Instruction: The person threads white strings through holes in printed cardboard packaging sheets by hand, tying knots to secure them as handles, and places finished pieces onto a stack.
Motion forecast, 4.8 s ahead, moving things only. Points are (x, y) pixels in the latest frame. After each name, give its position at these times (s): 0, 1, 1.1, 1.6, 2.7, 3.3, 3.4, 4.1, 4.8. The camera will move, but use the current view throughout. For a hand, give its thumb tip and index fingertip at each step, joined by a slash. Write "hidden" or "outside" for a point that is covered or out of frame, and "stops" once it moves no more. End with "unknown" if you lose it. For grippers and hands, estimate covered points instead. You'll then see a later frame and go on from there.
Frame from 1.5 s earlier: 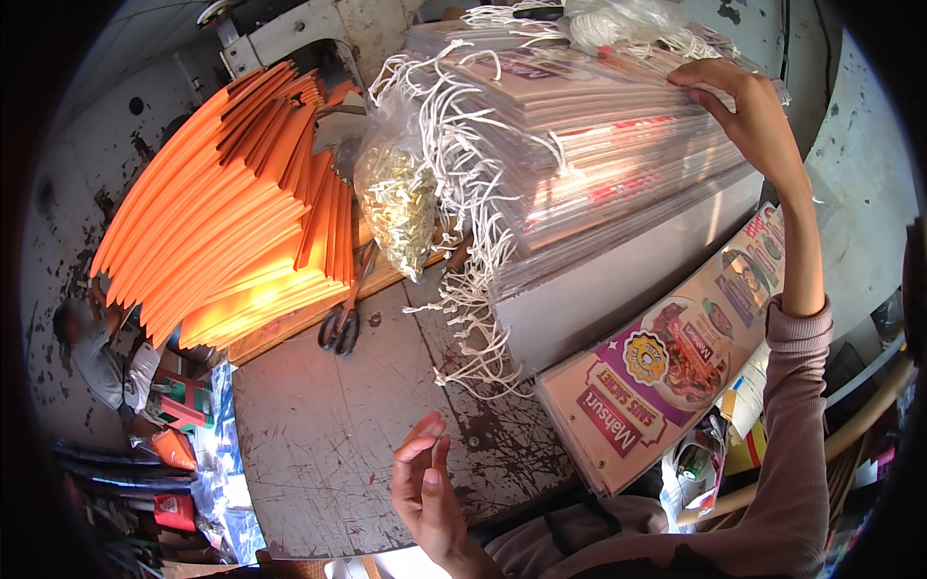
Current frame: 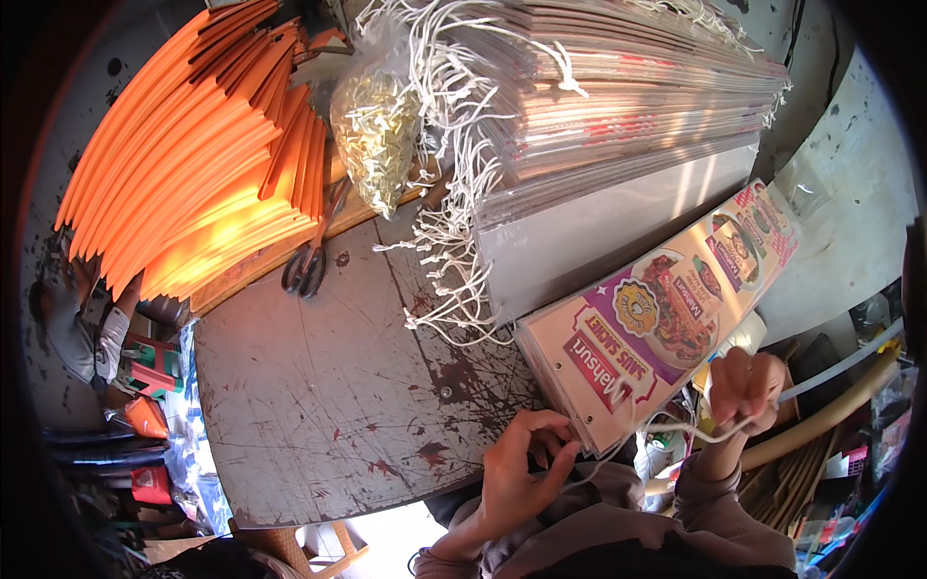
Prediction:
printed cardboard packaging sheet: (666, 308) (671, 296) (671, 298) (654, 319) (640, 329) (639, 330) (641, 330) (638, 330) (648, 327)
white handle string: (671, 428) (667, 381) (667, 383) (668, 409) (559, 430) (543, 457) hidden hidden hidden
left hand: (574, 444)/(561, 423) (575, 444)/(543, 389) (577, 449)/(540, 394) (561, 443)/(526, 394) (526, 455)/(541, 433) (533, 460)/(546, 430) (540, 459)/(550, 442) (541, 464)/(544, 446) (552, 462)/(546, 456)
right hand: (760, 412)/(754, 414) (683, 374)/(689, 363) (683, 382)/(688, 371) (686, 406)/(698, 392) (588, 441)/(567, 429) (567, 462)/(549, 442) (580, 471)/(544, 445) (568, 467)/(532, 444) (553, 465)/(519, 443)

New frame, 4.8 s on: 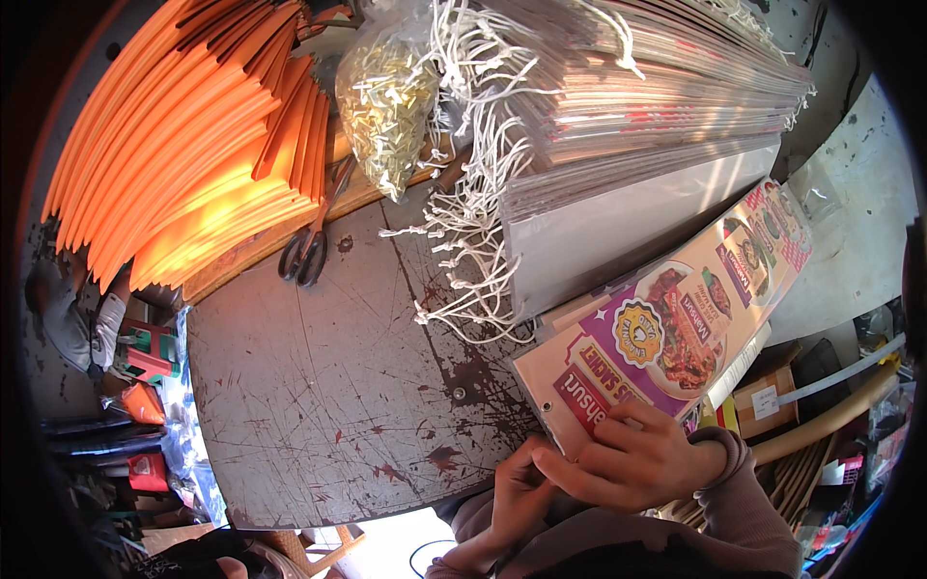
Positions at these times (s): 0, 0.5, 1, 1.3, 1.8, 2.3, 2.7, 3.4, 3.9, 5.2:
printed cardboard packaging sheet: (674, 330) (665, 330) (672, 327) (672, 327) (673, 327) (672, 327) (675, 322) (685, 313) stops
white handle string: hidden (556, 466) (626, 431) (597, 469) (597, 482) (600, 479) (489, 428) (560, 455) (568, 426) (556, 465)
left hand: (568, 468)/(562, 461) (439, 454)/(448, 453) (502, 436)/(494, 431) (506, 420)/(492, 400) (533, 415)/(539, 401) (531, 417)/(538, 407) (335, 471)/(353, 469) outside/(477, 458) outside/(478, 476) (544, 486)/(557, 472)
right hand: (573, 474)/(543, 454) (615, 482)/(618, 455) (777, 260)/(774, 293) (710, 354)/(705, 327) (601, 418)/(576, 399) (574, 429)/(556, 402) (584, 435)/(588, 370) (560, 469)/(563, 422) (547, 484)/(549, 447) unknown

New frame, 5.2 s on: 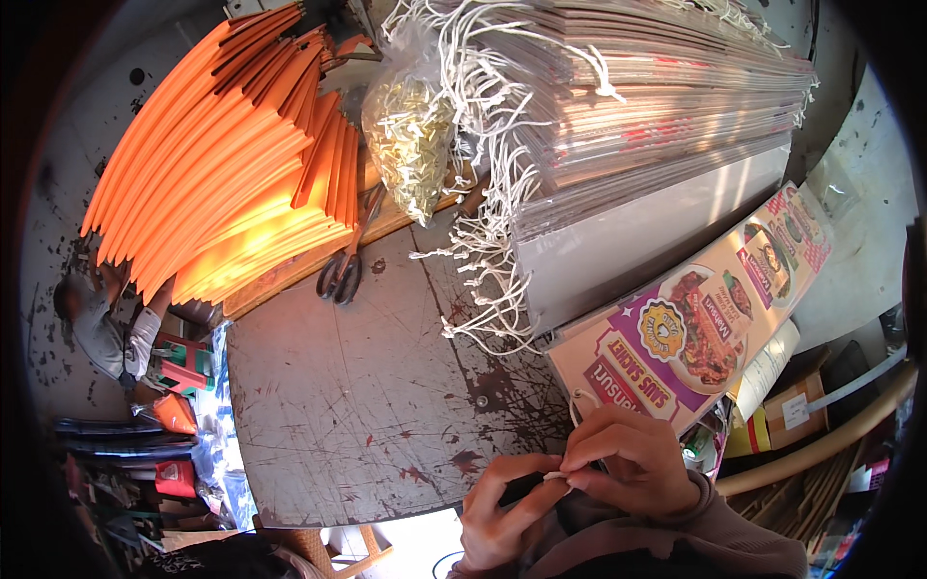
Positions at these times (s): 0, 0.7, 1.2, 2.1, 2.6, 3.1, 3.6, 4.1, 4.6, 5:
printed cardboard packaging sheet: (694, 324) (694, 324) (694, 324) (695, 322) (692, 285) (670, 242) (668, 232) (670, 233) (671, 223) (671, 223)
white handle string: (565, 466) (548, 480) (532, 464) (518, 461) (471, 409) (550, 330) stops
left hand: (556, 488)/(565, 473) (551, 472)/(521, 467) (511, 474)/(499, 469) (479, 515)/(440, 505) (416, 460)/(407, 457) (448, 430)/(426, 413) (532, 436)/(519, 409) (580, 432)/(562, 396) (589, 430)/(560, 371) (582, 424)/(558, 375)

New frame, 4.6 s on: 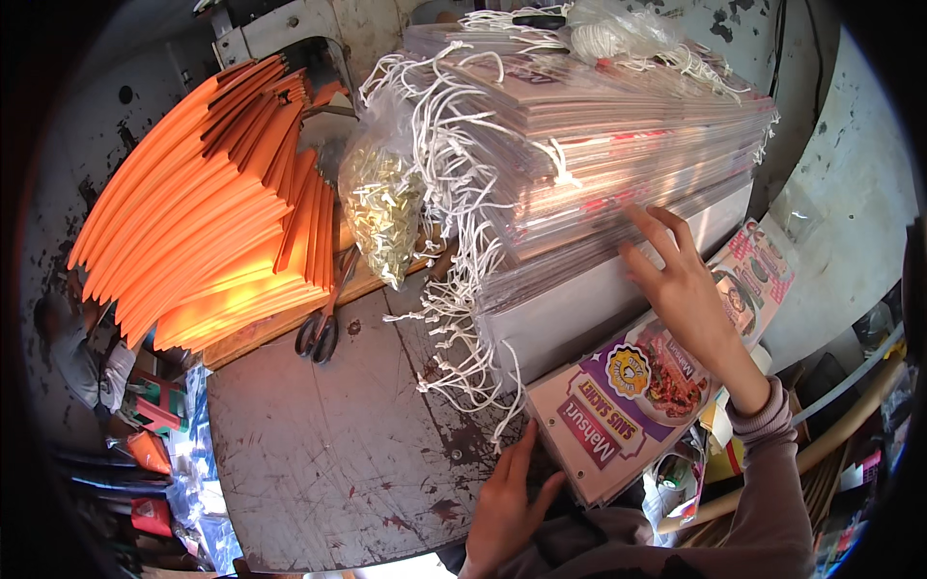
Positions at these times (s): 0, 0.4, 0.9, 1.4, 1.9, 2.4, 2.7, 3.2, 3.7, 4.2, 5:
white handle string: hidden hidden hidden hidden hidden (735, 88) (765, 91) (796, 114) (767, 227) (583, 473) hidden
plastic bag of white strings: (630, 38) (630, 38) (633, 39) (645, 41) (643, 53) (644, 56) (651, 52) (656, 56) (656, 56) hidden hidden
left hand: (560, 474)/(530, 423) (554, 468)/(528, 426) (556, 471)/(537, 428) (558, 469)/(537, 429) (556, 465)/(535, 425) (553, 469)/(535, 431) (548, 465)/(531, 430) (551, 469)/(533, 432) (556, 476)/(546, 460) (574, 492)/(566, 477) (580, 490)/(560, 459)
right hand: (646, 266)/(636, 239) (719, 83)/(710, 69) (703, 72)/(694, 60) (749, 84)/(744, 81) (734, 82)/(728, 78) (729, 64)/(721, 61) (795, 80)/(786, 76) (880, 160)/(880, 154) (797, 347)/(779, 313) (623, 479)/(603, 464) (607, 485)/(593, 477)

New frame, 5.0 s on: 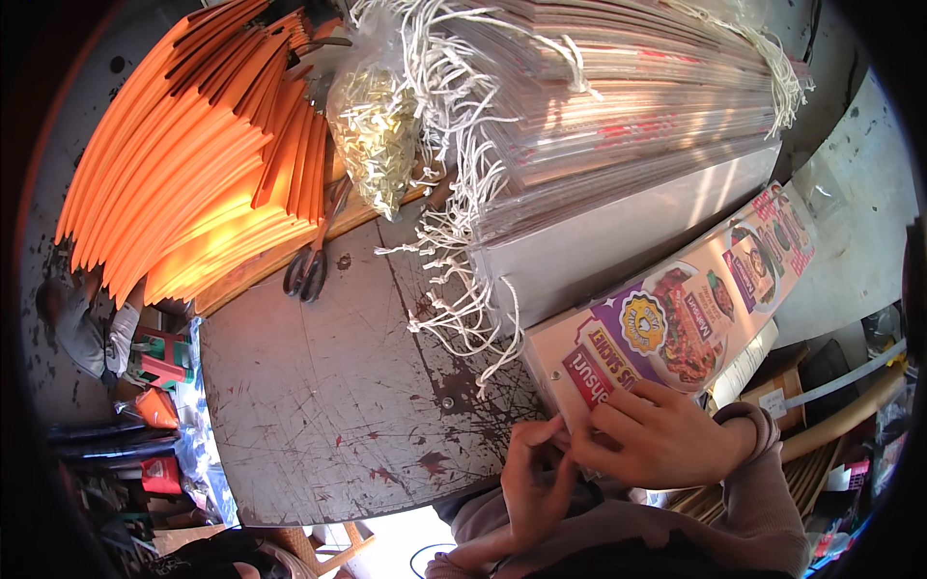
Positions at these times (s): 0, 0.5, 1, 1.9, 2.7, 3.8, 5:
printed cardboard packaging sheet: (676, 318) (710, 318) (671, 335) (654, 338) (655, 339) (659, 340) (657, 329)
white handle string: hidden hidden (561, 462) hidden (524, 462) (635, 411) (579, 494)
left hand: (575, 452)/(556, 418) (612, 500)/(583, 454) (559, 466)/(535, 432) (536, 471)/(538, 451) (476, 448)/(483, 443) (492, 419)/(485, 401) (521, 423)/(526, 406)
right hand: (605, 453)/(590, 443) (616, 501)/(600, 484) (582, 465)/(573, 451) (570, 479)/(560, 463) (580, 492)/(580, 465) (769, 321)/(754, 308) (552, 429)/(553, 407)

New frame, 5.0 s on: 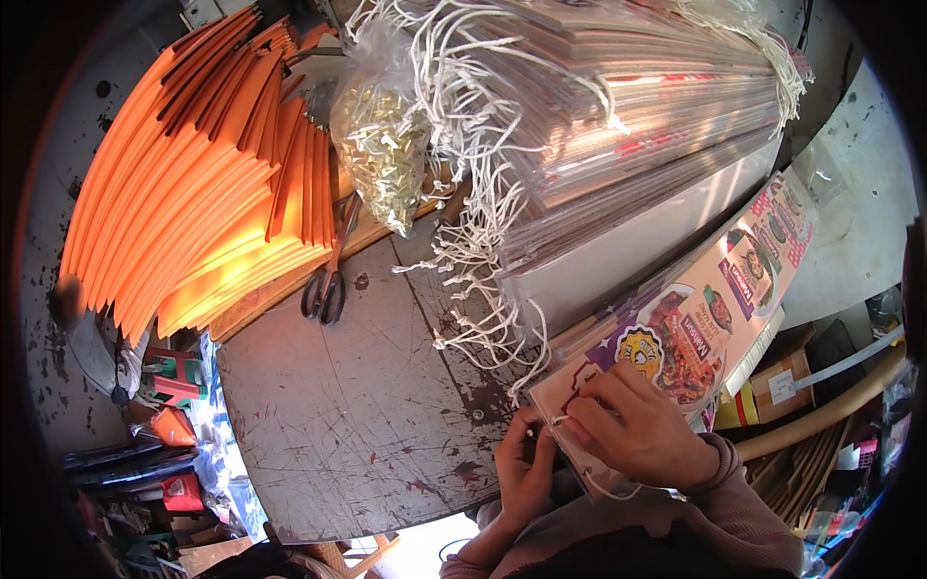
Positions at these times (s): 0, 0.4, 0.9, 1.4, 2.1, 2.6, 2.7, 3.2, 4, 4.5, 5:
white handle string: (605, 491) (605, 489) (517, 424) (513, 417) (559, 436) (561, 457) (560, 459) (560, 469) (542, 469) (541, 460) (527, 459)
left hand: (548, 426)/(552, 410) (544, 421)/(549, 402) (482, 427)/(490, 423) (417, 483)/(433, 478) (518, 560)/(588, 452) (526, 557)/(581, 499) (532, 517)/(577, 494) (551, 479)/(551, 469) (536, 459)/(520, 464) (548, 461)/(531, 458) (524, 458)/(500, 453)
right hand: (580, 433)/(580, 413) (585, 436)/(570, 412) (556, 453)/(568, 404) (586, 420)/(596, 380) (552, 525)/(554, 524) (574, 530)/(568, 538) (565, 536)/(557, 545) (563, 476)/(568, 462) (550, 480)/(548, 462) (551, 473)/(544, 457) (553, 463)/(545, 440)

